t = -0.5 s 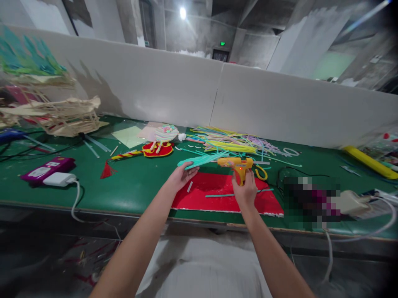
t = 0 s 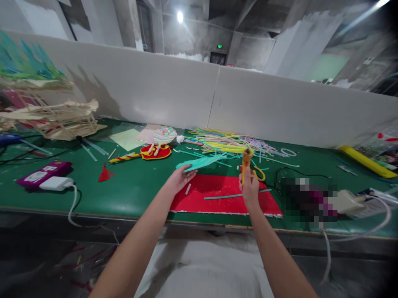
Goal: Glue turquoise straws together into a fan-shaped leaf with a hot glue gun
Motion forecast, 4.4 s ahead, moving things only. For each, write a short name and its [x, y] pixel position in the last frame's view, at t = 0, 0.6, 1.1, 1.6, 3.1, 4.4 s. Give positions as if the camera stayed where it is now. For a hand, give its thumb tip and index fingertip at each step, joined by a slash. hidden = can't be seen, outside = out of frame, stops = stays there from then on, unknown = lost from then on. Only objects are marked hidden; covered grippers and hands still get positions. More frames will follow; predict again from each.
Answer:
orange hot glue gun: [246, 162] [245, 168] [242, 169] [242, 170] [233, 169] [234, 169]
right hand: [247, 168]/[239, 169] [240, 177]/[243, 184] [243, 173]/[244, 189] [243, 175]/[244, 190] [228, 179]/[237, 173] [233, 182]/[237, 173]

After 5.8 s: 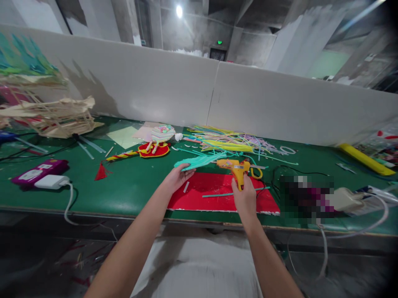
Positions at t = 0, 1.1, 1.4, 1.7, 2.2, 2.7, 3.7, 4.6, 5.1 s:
orange hot glue gun: [237, 168] [238, 168] [238, 167] [238, 167] [239, 167] [239, 167] [266, 176] stops
turquoise fan-shaped leaf: [196, 162] [196, 162] [196, 162] [196, 162] [196, 162] [196, 162] [205, 170] [204, 180] [202, 180]
left hand: [189, 165]/[187, 164] [189, 165]/[187, 164] [188, 165]/[188, 165] [188, 165]/[188, 165] [188, 166]/[187, 165] [188, 166]/[188, 165] [197, 173]/[197, 169] [190, 182]/[191, 182] [192, 193]/[196, 190]
right hand: [235, 179]/[240, 172] [236, 178]/[241, 171] [237, 178]/[241, 171] [237, 178]/[240, 172] [237, 177]/[240, 171] [238, 177]/[241, 171] [231, 193]/[230, 191] [216, 195]/[217, 196] [215, 195]/[217, 196]

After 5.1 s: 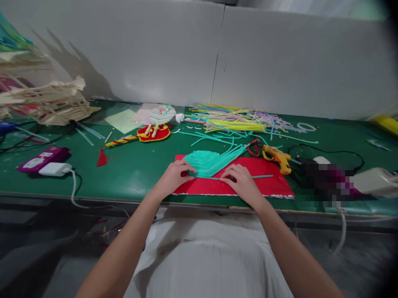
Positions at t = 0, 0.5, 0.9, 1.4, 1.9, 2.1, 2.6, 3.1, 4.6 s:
single turquoise straw: [229, 179] [229, 178] [228, 176] [225, 172] [225, 172] [226, 172] [226, 172] [224, 170] [227, 169]
left hand: [195, 177]/[198, 174] [194, 175]/[196, 175] [194, 174]/[197, 175] [194, 174]/[197, 175] [203, 176]/[206, 174] [204, 176]/[207, 175] [207, 176]/[210, 175] [207, 176]/[210, 176] [208, 172]/[209, 173]
right hand: [220, 179]/[222, 180] [221, 178]/[223, 179] [221, 176]/[222, 178] [221, 172]/[220, 174] [221, 174]/[220, 175] [220, 175]/[218, 175] [216, 177]/[215, 176] [214, 175]/[213, 177] [237, 166]/[235, 159]

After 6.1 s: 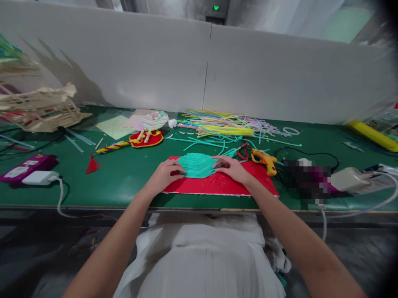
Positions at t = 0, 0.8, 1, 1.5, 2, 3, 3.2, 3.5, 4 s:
left hand: [185, 174]/[185, 175] [185, 173]/[185, 175] [185, 173]/[185, 175] [183, 170]/[184, 175] [175, 176]/[179, 175] [175, 175]/[177, 175] [176, 176]/[178, 177] stops
right hand: [215, 169]/[211, 158] [218, 168]/[213, 159] [218, 167]/[212, 159] [219, 168]/[213, 153] [217, 177]/[213, 164] stops

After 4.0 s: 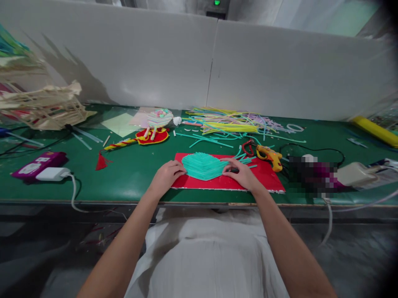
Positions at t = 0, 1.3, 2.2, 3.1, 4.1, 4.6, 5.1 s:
turquoise fan-shaped leaf: [204, 166] [205, 166] [204, 161] [201, 159] stops
red rectangular mat: [224, 173] [224, 173] [224, 169] [224, 170] [224, 170] [224, 167] [222, 162]
left hand: [185, 170]/[187, 173] [195, 178]/[199, 173] [204, 187]/[202, 173] [201, 188]/[200, 175] [194, 180]/[194, 167] [196, 180]/[186, 160] [194, 175]/[187, 158]
right hand: [224, 172]/[221, 161] [223, 178]/[218, 169] [211, 186]/[207, 173] [210, 187]/[207, 174] [218, 184]/[220, 167] [236, 178]/[250, 161] [220, 172]/[225, 156]

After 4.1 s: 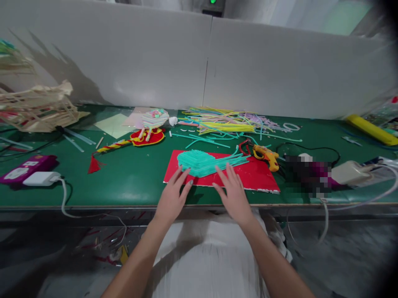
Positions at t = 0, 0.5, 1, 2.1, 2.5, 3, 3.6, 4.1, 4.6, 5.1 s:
red rectangular mat: [221, 171] [220, 167] [218, 163] [214, 162] stops
left hand: [190, 182]/[190, 168] [192, 181]/[182, 161] [190, 176]/[183, 159] [194, 184]/[194, 172] [193, 184]/[194, 172] [190, 182]/[193, 168] [193, 184]/[193, 165] [202, 178]/[197, 156] [203, 177]/[203, 158] [206, 178]/[206, 160]
right hand: [214, 185]/[216, 167] [233, 179]/[247, 161] [216, 172]/[221, 156] [205, 182]/[202, 170] [205, 182]/[202, 170] [205, 181]/[202, 167] [205, 180]/[205, 162] [205, 173]/[206, 155] [207, 166]/[210, 149] [208, 165]/[211, 150]

